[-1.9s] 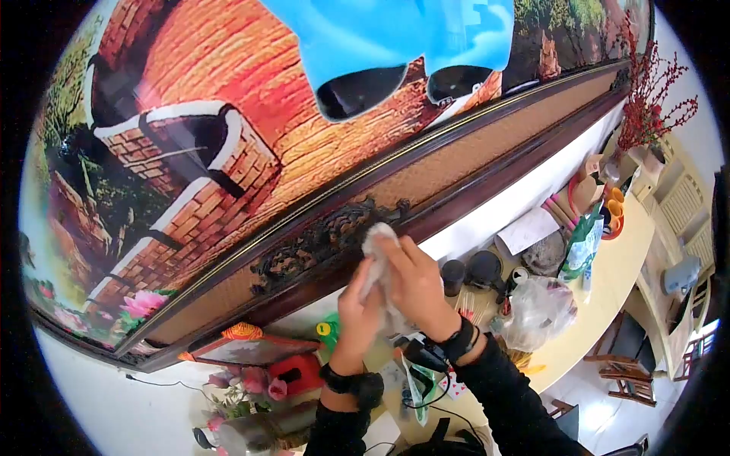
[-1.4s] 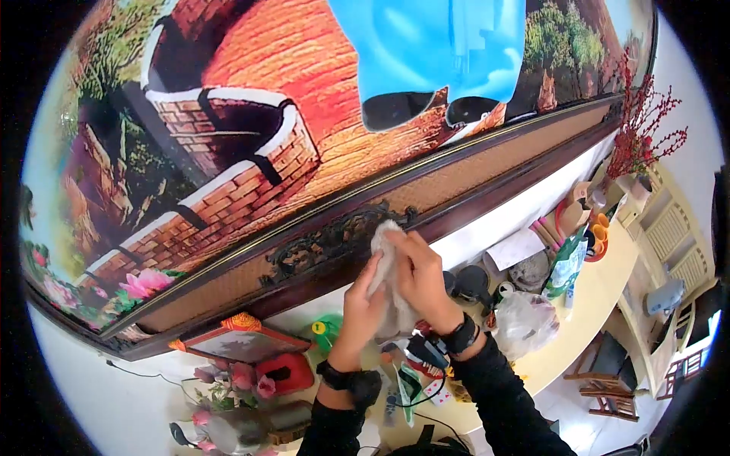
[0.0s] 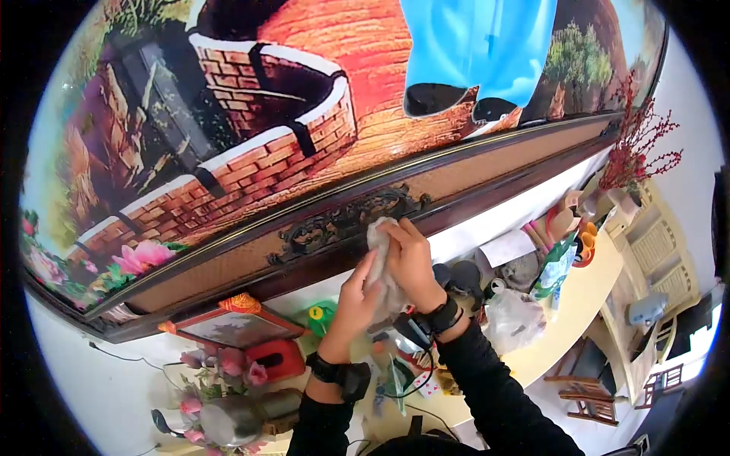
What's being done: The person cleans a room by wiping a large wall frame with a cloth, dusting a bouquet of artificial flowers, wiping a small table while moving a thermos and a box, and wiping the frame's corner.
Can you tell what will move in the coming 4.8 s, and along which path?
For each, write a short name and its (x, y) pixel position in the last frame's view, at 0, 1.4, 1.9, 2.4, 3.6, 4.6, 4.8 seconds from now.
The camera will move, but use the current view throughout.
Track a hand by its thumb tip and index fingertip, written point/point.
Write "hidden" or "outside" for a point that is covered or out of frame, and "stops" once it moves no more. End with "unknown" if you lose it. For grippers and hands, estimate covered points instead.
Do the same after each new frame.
light grey cleaning cloth: (383, 264) (390, 282) (409, 262) (420, 250) (368, 453) outside outside
left hand: (381, 282)/(373, 248) (359, 359)/(354, 337) (351, 402)/(346, 383) (369, 402)/(367, 384) (374, 444)/(381, 432) outside outside
right hand: (397, 240)/(386, 226) (410, 242)/(400, 231) (430, 220)/(423, 201) (429, 214)/(433, 185) (373, 454)/(381, 432) outside outside

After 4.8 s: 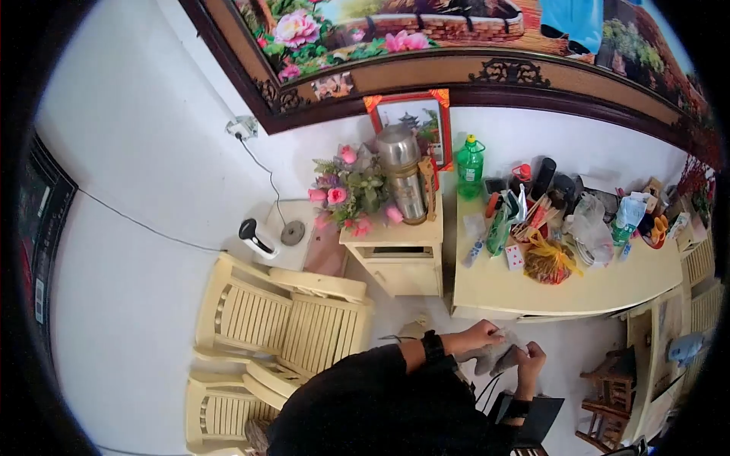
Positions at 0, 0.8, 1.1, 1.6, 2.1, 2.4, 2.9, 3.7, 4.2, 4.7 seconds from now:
light grey cleaning cloth: (497, 355) (364, 284) (354, 263) (346, 243) (319, 235) (310, 257) (277, 313) (255, 332) (262, 309) (272, 265)
left hand: (502, 341)/(495, 342) (361, 269)/(364, 270) (345, 257)/(351, 255) (339, 235)/(343, 234) (319, 239)/(320, 232) (294, 267)/(293, 262) (263, 317)/(262, 314) (248, 340)/(248, 334) (253, 313)/(254, 309) (261, 268)/(261, 262)
right hand: (515, 350)/(523, 356) (366, 274)/(374, 274) (360, 271)/(365, 249) (354, 249)/(355, 245) (322, 237)/(325, 231) (329, 245)/(330, 235) (335, 346)/(344, 348) (337, 379)/(344, 377) (318, 361)/(326, 358) (323, 327)/(331, 324)

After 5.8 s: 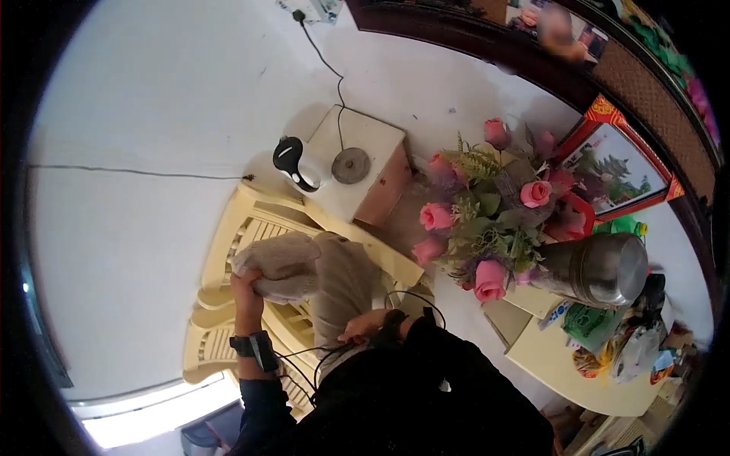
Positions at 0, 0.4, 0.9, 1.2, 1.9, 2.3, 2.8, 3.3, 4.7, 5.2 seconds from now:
light grey cleaning cloth: (279, 267) (274, 291) (269, 300) (269, 299) (305, 254) (357, 242) (386, 253) (373, 243) (401, 251) (400, 280)
left hand: (257, 273)/(253, 256) (250, 297)/(243, 282) (245, 306)/(239, 291) (247, 307)/(241, 293) (273, 261)/(274, 232) (334, 222)/(345, 196) (382, 248)/(390, 232) (364, 204)/(369, 196) (391, 228)/(395, 220) (393, 259)/(401, 252)
right hand: (346, 336)/(356, 342) (374, 300)/(374, 306) (388, 288)/(387, 293) (390, 288)/(390, 294) (337, 287)/(349, 243) (349, 247)/(374, 211) (384, 267)/(403, 239) (421, 300)/(423, 280) (440, 261)/(434, 257) (446, 257)/(436, 258)

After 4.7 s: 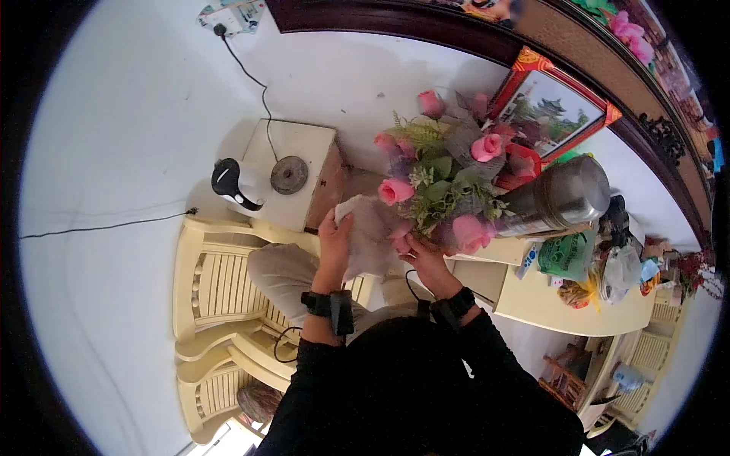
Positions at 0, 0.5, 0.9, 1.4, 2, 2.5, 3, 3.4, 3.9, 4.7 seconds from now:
light grey cleaning cloth: (368, 235) (378, 263) (371, 245) (339, 253) (307, 273) (400, 270) (397, 274) (352, 243) (367, 229) (358, 235)
left hand: (353, 215)/(354, 207) (365, 243)/(370, 235) (353, 235)/(355, 220) (298, 242)/(305, 231) (268, 259)/(276, 245) (388, 245)/(398, 240) (386, 264)/(394, 255) (316, 245)/(322, 235) (355, 232)/(358, 222) (337, 224)/(346, 216)
right hand: (409, 235)/(401, 234) (415, 229)/(404, 233) (412, 257)/(402, 256) (477, 264)/(472, 260) (459, 245)/(453, 234) (443, 248)/(433, 239) (438, 250)/(429, 242) (431, 259)/(422, 254) (405, 235)/(397, 236) (417, 237)/(415, 238)

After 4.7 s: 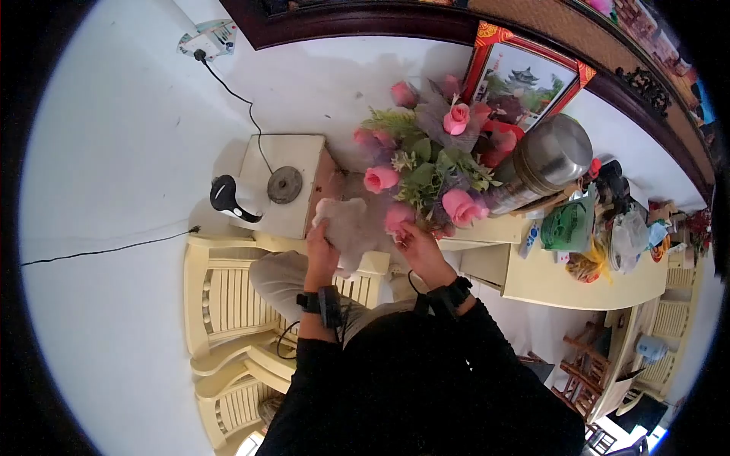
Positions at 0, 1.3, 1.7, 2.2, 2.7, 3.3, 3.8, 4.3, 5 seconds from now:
light grey cleaning cloth: (348, 228) (378, 233) (371, 219) (364, 237) (388, 214) (378, 230) (373, 242) (373, 236) (362, 235)
left hand: (326, 219)/(334, 210) (377, 230)/(384, 224) (376, 219)/(378, 204) (346, 233)/(353, 223) (395, 220)/(400, 220) (379, 230)/(386, 229) (360, 222)/(376, 218) (367, 238)/(372, 231) (343, 222)/(354, 215)

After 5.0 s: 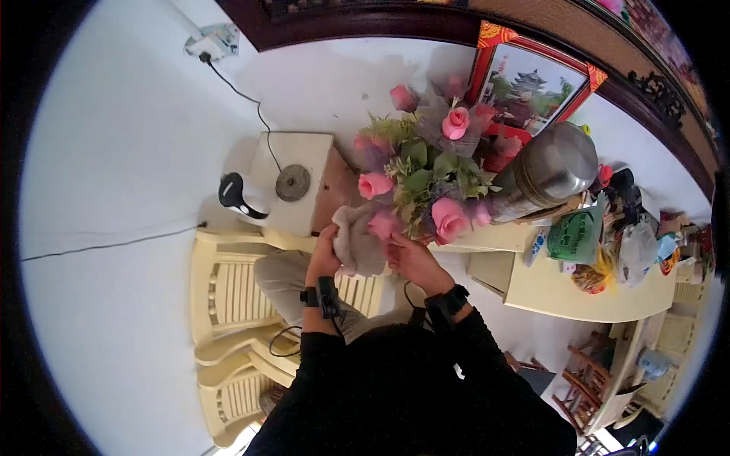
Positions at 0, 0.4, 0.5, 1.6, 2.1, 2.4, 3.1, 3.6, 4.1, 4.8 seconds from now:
light grey cleaning cloth: (358, 239) (325, 206) (316, 210) (414, 264) (416, 272) (412, 266) (354, 263) (301, 263) (309, 261) (335, 254)
left hand: (340, 226)/(351, 219) (289, 208)/(302, 196) (282, 212)/(294, 199) (402, 239)/(411, 234) (405, 261)/(412, 245) (405, 260)/(411, 248) (328, 254)/(340, 246) (281, 266)/(289, 255) (288, 255)/(294, 244) (319, 259)/(309, 238)
right hand: (395, 234)/(388, 239) (430, 256)/(415, 255) (446, 257)/(431, 256) (436, 239)/(435, 228) (440, 238)/(438, 228) (442, 238)/(435, 232) (454, 237)/(463, 221) (447, 213)/(449, 197) (464, 222)/(460, 214) (444, 265)/(439, 261)

